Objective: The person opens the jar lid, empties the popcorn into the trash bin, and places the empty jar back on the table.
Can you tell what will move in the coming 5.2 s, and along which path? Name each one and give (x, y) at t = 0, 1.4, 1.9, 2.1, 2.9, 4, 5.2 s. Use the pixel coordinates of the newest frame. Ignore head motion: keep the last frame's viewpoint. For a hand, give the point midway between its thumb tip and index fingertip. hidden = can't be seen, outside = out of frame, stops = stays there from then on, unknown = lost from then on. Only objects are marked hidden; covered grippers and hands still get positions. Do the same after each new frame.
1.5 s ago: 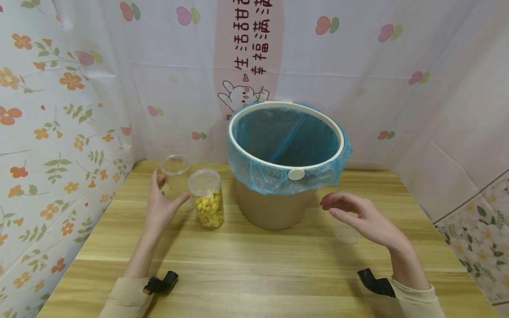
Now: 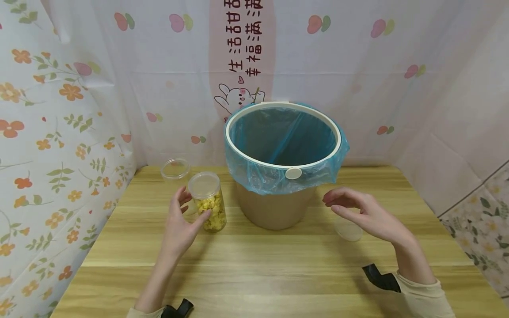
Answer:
clear plastic popcorn jar: (209, 203) (210, 203) (205, 198) (204, 196) (212, 194) (247, 218) (273, 232)
clear round jar lid: (204, 185) (206, 185) (201, 179) (199, 177) (211, 172) (263, 206) (299, 222)
yellow popcorn: (212, 211) (212, 209) (207, 204) (206, 202) (212, 203) (243, 223) (270, 234)
left hand: (200, 200) (213, 199) (211, 195) (209, 194) (218, 197) (256, 222) (281, 234)
right hand: (332, 205) (331, 207) (330, 208) (330, 208) (330, 209) (330, 212) (312, 222)

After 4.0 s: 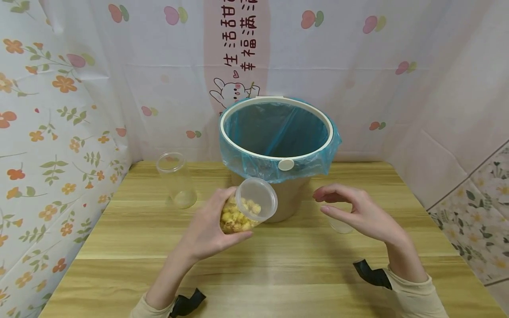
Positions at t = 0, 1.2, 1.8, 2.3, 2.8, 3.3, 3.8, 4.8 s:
clear plastic popcorn jar: (242, 210) (267, 225) (266, 226) stops
clear round jar lid: (257, 199) (292, 215) (293, 216) (292, 217) (292, 220) stops
yellow popcorn: (237, 216) (264, 226) (264, 228) stops
left hand: (250, 214) (274, 225) (274, 226) (273, 227) stops
right hand: (322, 204) (305, 213) (297, 217) (294, 217) (293, 221) (293, 224) (292, 216) (292, 224)

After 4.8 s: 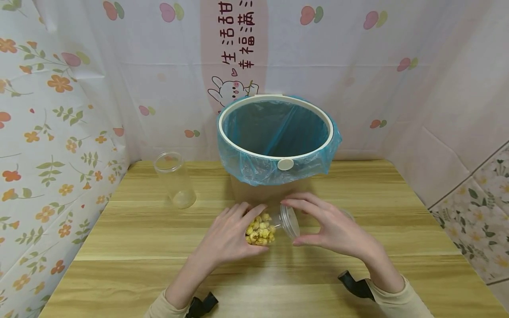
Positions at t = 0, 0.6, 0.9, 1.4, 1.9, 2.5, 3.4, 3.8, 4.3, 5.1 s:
clear round jar lid: (290, 222) (290, 220) (289, 221) (289, 221) (290, 222) (289, 221) (288, 221) (289, 222) (291, 224) (304, 216)
right hand: (291, 224) (289, 217) (289, 220) (291, 217) (289, 215) (290, 219) (289, 220) (289, 225) (291, 227) (304, 217)

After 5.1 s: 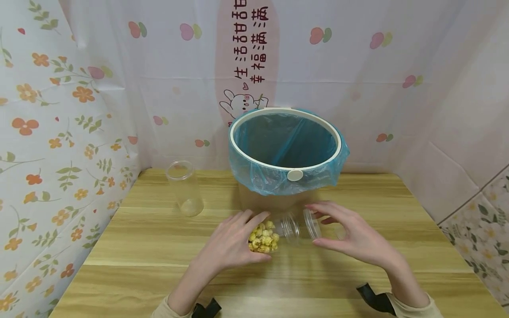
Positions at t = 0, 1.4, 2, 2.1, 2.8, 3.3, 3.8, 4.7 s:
clear round jar lid: (313, 225) (326, 236) (323, 244) (323, 245) (320, 250) stops
right hand: (313, 226) (321, 238) (321, 246) (321, 248) (320, 255) (318, 254) (324, 230) (341, 193)

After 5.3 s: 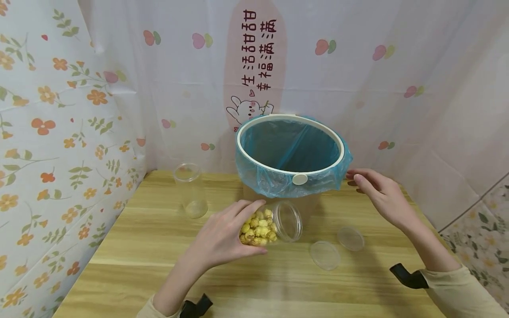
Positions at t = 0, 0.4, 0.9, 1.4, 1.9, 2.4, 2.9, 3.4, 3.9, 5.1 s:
clear plastic popcorn jar: (263, 225) (258, 220) (240, 212) (222, 196) (220, 176) (223, 143) (242, 127) (251, 120) (253, 118) (258, 119)
yellow popcorn: (258, 228) (252, 223) (236, 215) (219, 202) (215, 182) (218, 149) (239, 131) (248, 124) (252, 120) (265, 127)
left hand: (269, 228) (264, 223) (248, 214) (230, 201) (226, 181) (228, 147) (247, 128) (258, 119) (261, 115) (265, 121)
right hand: (354, 176) (355, 163) (354, 149) (346, 144) (342, 147) stops

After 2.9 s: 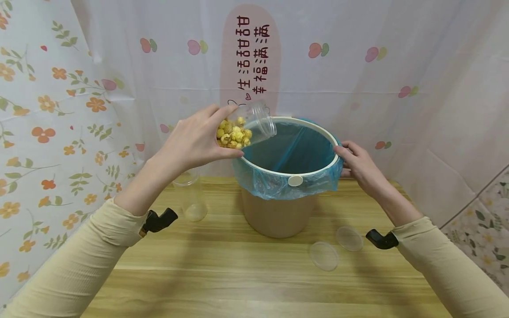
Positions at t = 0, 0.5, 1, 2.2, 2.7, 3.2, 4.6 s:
clear plastic popcorn jar: (237, 130) (245, 123) (248, 121) (252, 122) (252, 119) stops
yellow popcorn: (234, 134) (243, 127) (247, 123) (260, 129) (260, 130) (265, 130) (260, 129)
left hand: (242, 131) (252, 123) (256, 118) (260, 124) stops

